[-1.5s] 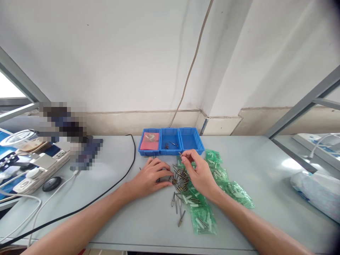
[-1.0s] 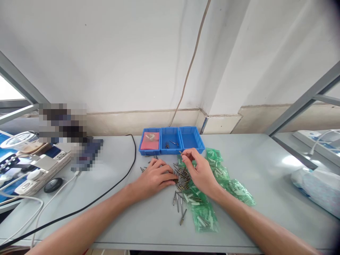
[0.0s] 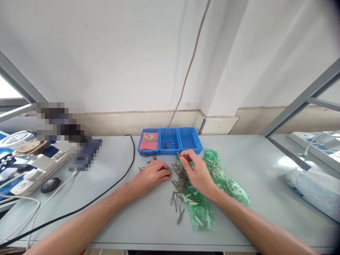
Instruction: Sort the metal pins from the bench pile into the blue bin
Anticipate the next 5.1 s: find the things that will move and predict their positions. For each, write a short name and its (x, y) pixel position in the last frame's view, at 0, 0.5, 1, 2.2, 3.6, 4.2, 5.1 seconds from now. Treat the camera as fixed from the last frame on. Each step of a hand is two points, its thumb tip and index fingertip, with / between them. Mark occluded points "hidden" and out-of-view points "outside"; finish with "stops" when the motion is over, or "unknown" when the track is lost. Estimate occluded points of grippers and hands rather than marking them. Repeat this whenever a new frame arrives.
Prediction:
small bunch of metal pins: (168, 174) (166, 173) (168, 172) hidden hidden (165, 171) (162, 170)
left hand: (170, 179)/(171, 175) (168, 177)/(170, 175) (168, 176)/(171, 173) (167, 176)/(171, 175) (165, 177)/(172, 177) (168, 176)/(170, 173) (166, 171)/(169, 170)
right hand: (182, 157)/(180, 159) (182, 156)/(180, 159) (181, 156)/(180, 158) (180, 154)/(178, 159) (183, 151)/(186, 161) (182, 151)/(180, 152) (178, 166)/(176, 168)

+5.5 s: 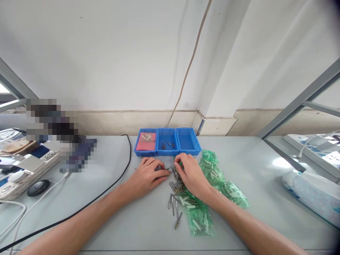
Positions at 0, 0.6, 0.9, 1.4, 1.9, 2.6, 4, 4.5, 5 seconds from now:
right hand: (177, 162)/(176, 165) (178, 160)/(176, 160) stops

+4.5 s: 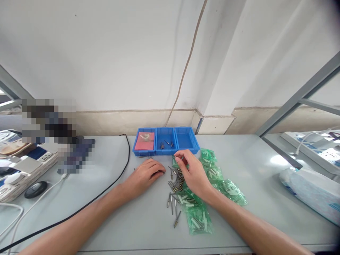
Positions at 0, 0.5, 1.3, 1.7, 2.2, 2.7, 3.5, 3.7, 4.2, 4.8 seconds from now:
metal pin: (174, 157) (174, 156) (175, 155) (174, 156) (175, 153) (174, 155) (174, 155) (174, 157) (178, 153) (179, 152)
right hand: (178, 158)/(176, 158) (179, 158)/(176, 158) (179, 156)/(176, 156) (178, 157)/(175, 157) (178, 154)/(175, 154) (177, 155)/(176, 160) (176, 156)/(176, 158) (174, 158)/(175, 159) (179, 153)/(176, 157) (180, 150)/(183, 161)

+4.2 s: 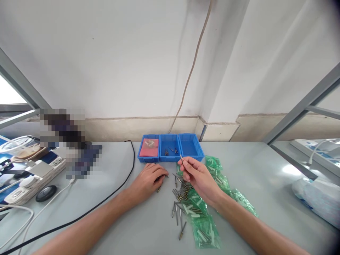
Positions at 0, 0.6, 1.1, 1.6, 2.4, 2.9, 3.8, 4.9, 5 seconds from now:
metal pin: hidden hidden hidden (169, 176) (177, 163) (177, 163) (173, 161) (176, 155) (177, 155)
right hand: (183, 159)/(180, 164) (184, 157)/(187, 168) (184, 157)/(181, 157) (173, 177)/(171, 177) (182, 164)/(178, 165) (183, 164)/(180, 164) (179, 164)/(175, 165) (179, 157)/(177, 163) (179, 157)/(178, 164)

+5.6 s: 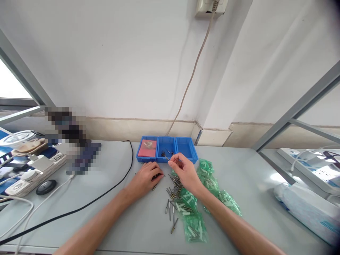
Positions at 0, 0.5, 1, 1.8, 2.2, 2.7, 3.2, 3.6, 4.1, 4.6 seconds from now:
metal pin: (168, 159) (173, 154) hidden hidden hidden hidden hidden hidden hidden hidden
metal pin: hidden hidden hidden hidden hidden (168, 175) (171, 168) (173, 163) (176, 159) (175, 159)
right hand: (169, 160)/(172, 163) (175, 153)/(174, 160) (171, 185)/(173, 180) (172, 182)/(172, 184) (171, 178)/(171, 181) (172, 170)/(173, 175) (172, 166)/(178, 171) (174, 163)/(174, 166) (178, 157)/(176, 167) (176, 159)/(175, 164)

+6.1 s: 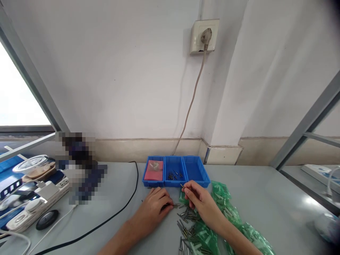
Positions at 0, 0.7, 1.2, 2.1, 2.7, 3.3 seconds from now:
right hand: (184, 187)/(184, 192) (185, 185)/(183, 191) (183, 192)/(183, 196) (181, 192)/(182, 194) (182, 188)/(180, 194) (179, 192)/(182, 197)

